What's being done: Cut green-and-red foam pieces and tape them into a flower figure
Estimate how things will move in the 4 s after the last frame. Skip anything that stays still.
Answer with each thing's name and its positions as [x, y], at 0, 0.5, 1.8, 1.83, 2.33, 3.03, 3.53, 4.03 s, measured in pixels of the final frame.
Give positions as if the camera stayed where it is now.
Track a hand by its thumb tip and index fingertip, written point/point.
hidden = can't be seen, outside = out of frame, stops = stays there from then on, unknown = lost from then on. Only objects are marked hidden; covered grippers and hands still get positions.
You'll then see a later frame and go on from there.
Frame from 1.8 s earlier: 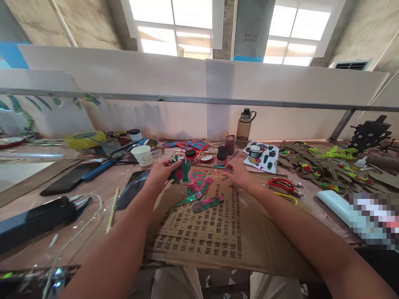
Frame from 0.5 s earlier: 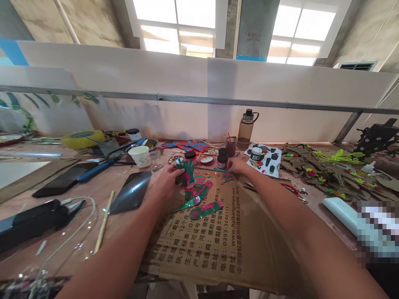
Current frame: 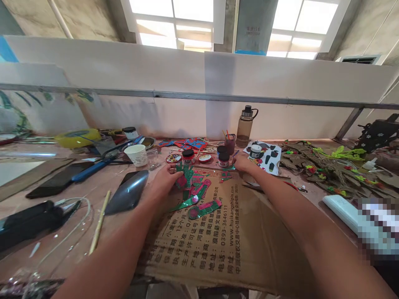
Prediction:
yellow-handled scissors: [257, 189] [257, 189] [275, 193] [276, 189] [249, 170] [249, 177] [247, 179] hidden
narrow green-and-red foam strip: [231, 167] [243, 160] [227, 169] [227, 169] [234, 181] [231, 179] [226, 172] [222, 172]
broad green-and-red foam cutout: [185, 176] [185, 183] [180, 184] stops
left hand: [186, 175]/[181, 171] [184, 174]/[180, 169] [234, 172]/[225, 171] [234, 172]/[224, 172] [240, 189]/[234, 177] [237, 182]/[232, 181] [232, 173]/[223, 176] [227, 174]/[219, 175]
right hand: [226, 164]/[228, 161] [251, 162]/[247, 161] [272, 195]/[269, 179] [271, 191]/[268, 176] [235, 171]/[240, 165] [241, 179]/[243, 167] [234, 183]/[237, 173] unknown

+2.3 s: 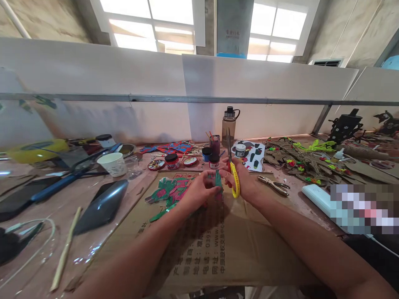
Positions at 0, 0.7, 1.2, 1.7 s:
yellow-handled scissors: [233, 169] [233, 176] [231, 178] hidden
narrow green-and-red foam strip: [218, 181] [214, 180] [209, 173] [206, 174]
left hand: [223, 189]/[218, 178] [220, 182]/[216, 181] [214, 174]/[207, 178] [210, 175]/[203, 177]
right hand: [217, 172]/[223, 165] [224, 179]/[225, 166] [216, 183]/[220, 173] unknown

